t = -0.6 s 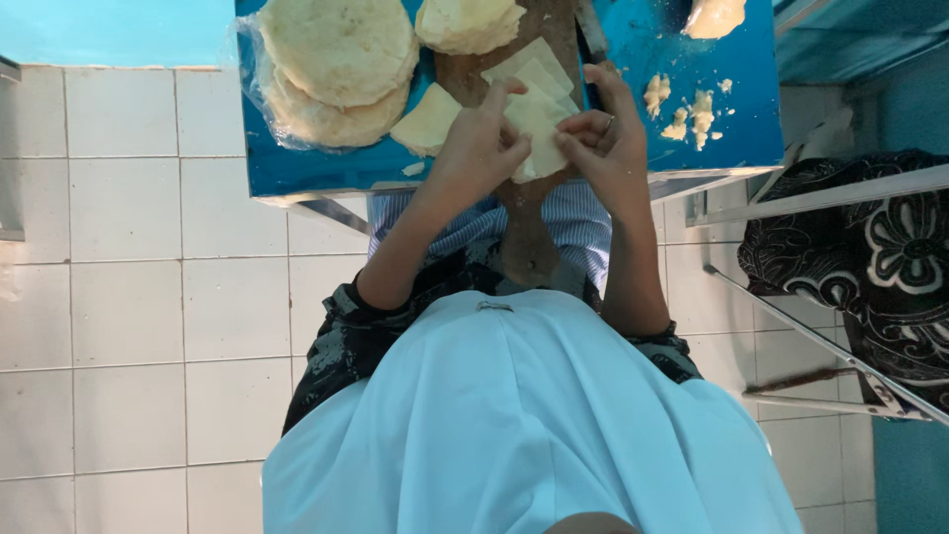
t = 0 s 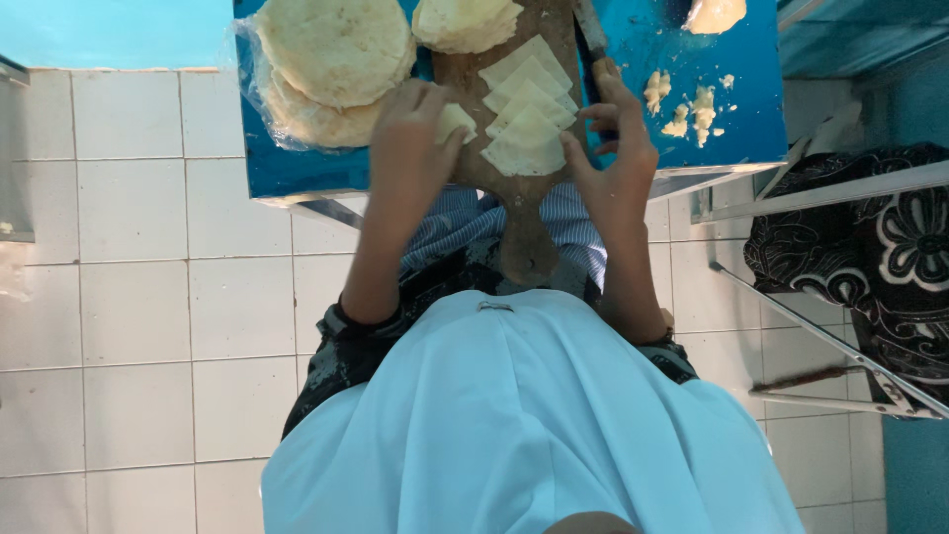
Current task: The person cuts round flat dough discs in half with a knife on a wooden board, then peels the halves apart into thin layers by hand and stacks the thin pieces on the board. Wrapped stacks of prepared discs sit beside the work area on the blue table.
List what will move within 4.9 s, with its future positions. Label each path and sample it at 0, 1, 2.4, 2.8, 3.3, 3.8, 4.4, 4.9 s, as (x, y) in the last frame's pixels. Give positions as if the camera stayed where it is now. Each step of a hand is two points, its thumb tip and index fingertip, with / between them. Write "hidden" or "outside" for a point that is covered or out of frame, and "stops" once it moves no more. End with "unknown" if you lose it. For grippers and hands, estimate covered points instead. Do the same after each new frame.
thin dough wedge sheet: hidden (452, 106) (548, 129) (536, 151) (529, 155) hidden hidden hidden
thin dough wedge sheet: hidden hidden (386, 78) (386, 78) (383, 71) (529, 169) stops
left hand: (466, 135)/(454, 98) (441, 106)/(434, 101) (528, 133)/(529, 120) (518, 153)/(512, 121) (380, 84)/(347, 62) (515, 169)/(515, 159) (496, 183)/(507, 176) (508, 186)/(510, 165)
right hand: (564, 137)/(607, 78) (491, 159)/(473, 99) (573, 123)/(602, 84) (564, 156)/(584, 123) (573, 153)/(597, 121) (545, 186)/(576, 121) (550, 190)/(549, 159) (576, 167)/(547, 141)

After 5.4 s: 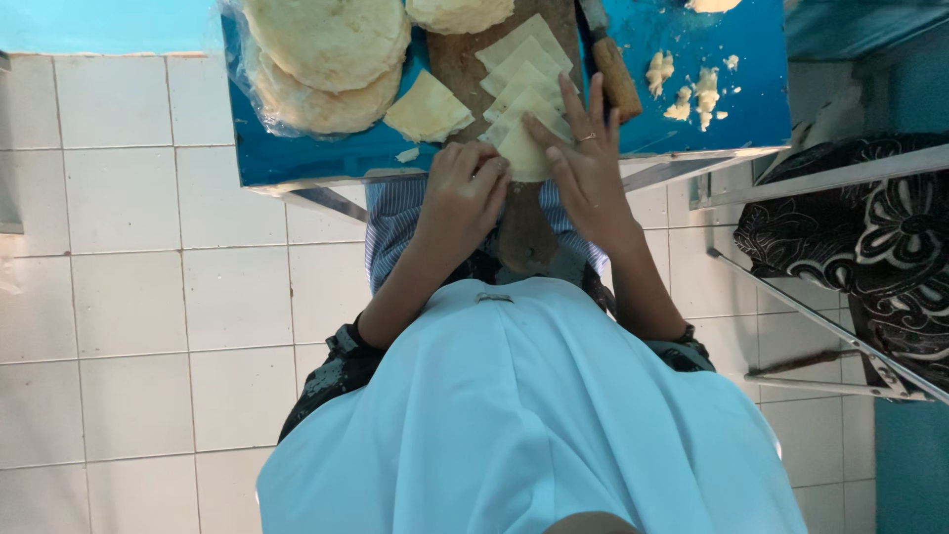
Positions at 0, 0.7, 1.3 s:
left hand: (505, 180)/(504, 168) (506, 179)/(503, 167) (485, 181)/(492, 162)
right hand: (556, 150)/(526, 123) (557, 146)/(556, 123) (566, 168)/(568, 115)

